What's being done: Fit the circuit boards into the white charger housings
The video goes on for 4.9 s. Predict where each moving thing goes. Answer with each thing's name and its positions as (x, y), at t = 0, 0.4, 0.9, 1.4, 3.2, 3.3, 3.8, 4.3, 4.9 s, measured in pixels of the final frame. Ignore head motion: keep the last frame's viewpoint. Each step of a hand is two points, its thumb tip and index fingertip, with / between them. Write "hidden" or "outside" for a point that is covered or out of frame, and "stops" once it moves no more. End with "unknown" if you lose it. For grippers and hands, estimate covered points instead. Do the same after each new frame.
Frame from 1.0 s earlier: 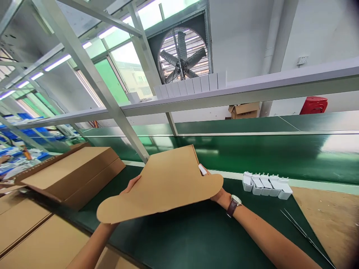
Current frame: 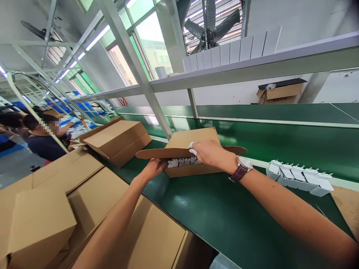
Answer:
filled brown cardboard box: (192, 152) (191, 151) (189, 156) (194, 157) (190, 161) (193, 161) (193, 160) (193, 153) (194, 152)
left hand: (166, 163)/(168, 156) (165, 162)/(167, 153) (159, 171)/(159, 156) (178, 155)/(173, 145) (170, 171)/(170, 174) (171, 171)/(169, 172) (161, 182)/(169, 159) (165, 176)/(169, 163) (164, 169)/(169, 157)
right hand: (198, 152)/(195, 153) (198, 152)/(195, 154) (201, 158)/(203, 162) (204, 149)/(208, 141) unknown

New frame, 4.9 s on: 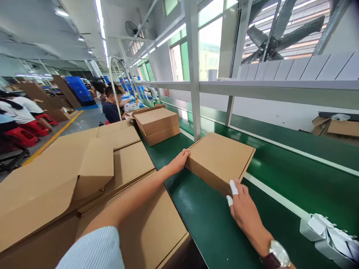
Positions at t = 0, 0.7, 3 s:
filled brown cardboard box: (219, 161) (228, 167) (210, 168)
brown cardboard box with open lid: (79, 170) (53, 181) (151, 155)
left hand: (184, 164)/(193, 155) (103, 183)/(93, 162) (207, 191)/(205, 187)
right hand: (232, 195)/(232, 179) (222, 197)/(222, 181) unknown

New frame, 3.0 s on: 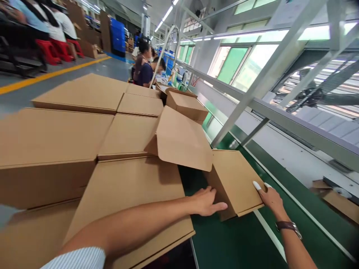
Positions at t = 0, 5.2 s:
filled brown cardboard box: (233, 182) (144, 98)
left hand: (228, 203)/(217, 195) (125, 96)/(125, 96)

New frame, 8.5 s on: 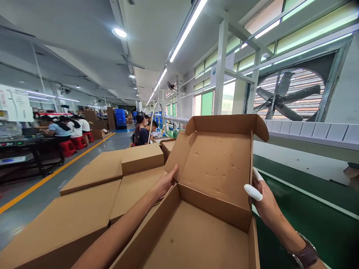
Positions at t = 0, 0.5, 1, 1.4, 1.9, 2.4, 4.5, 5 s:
brown cardboard box with open lid: (205, 202) (227, 165) (213, 160) (200, 164) (196, 163) (196, 164) (245, 188) (245, 188)
left hand: (178, 165)/(179, 167) (155, 163)/(163, 167) (199, 206)/(200, 203) (187, 194)/(191, 191) (189, 193)/(193, 183) (188, 192)/(194, 184) outside outside/(335, 255)
right hand: (244, 183)/(244, 164) (240, 153)/(262, 141) (225, 169)/(242, 156) (226, 169)/(224, 172) (221, 169)/(227, 165) (228, 179)/(233, 173) outside outside

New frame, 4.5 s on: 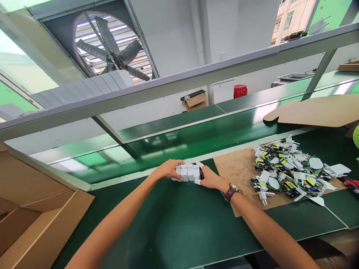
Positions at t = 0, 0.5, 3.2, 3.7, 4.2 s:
brown cardboard box with open lid: (34, 209) (34, 209) outside outside outside
bunch of white charger housings: (189, 172) (186, 175) (21, 216) stops
left hand: (181, 180)/(185, 168) (184, 185)/(168, 158) (86, 198)/(78, 188) unknown
right hand: (196, 182)/(194, 164) (193, 179)/(192, 173) unknown

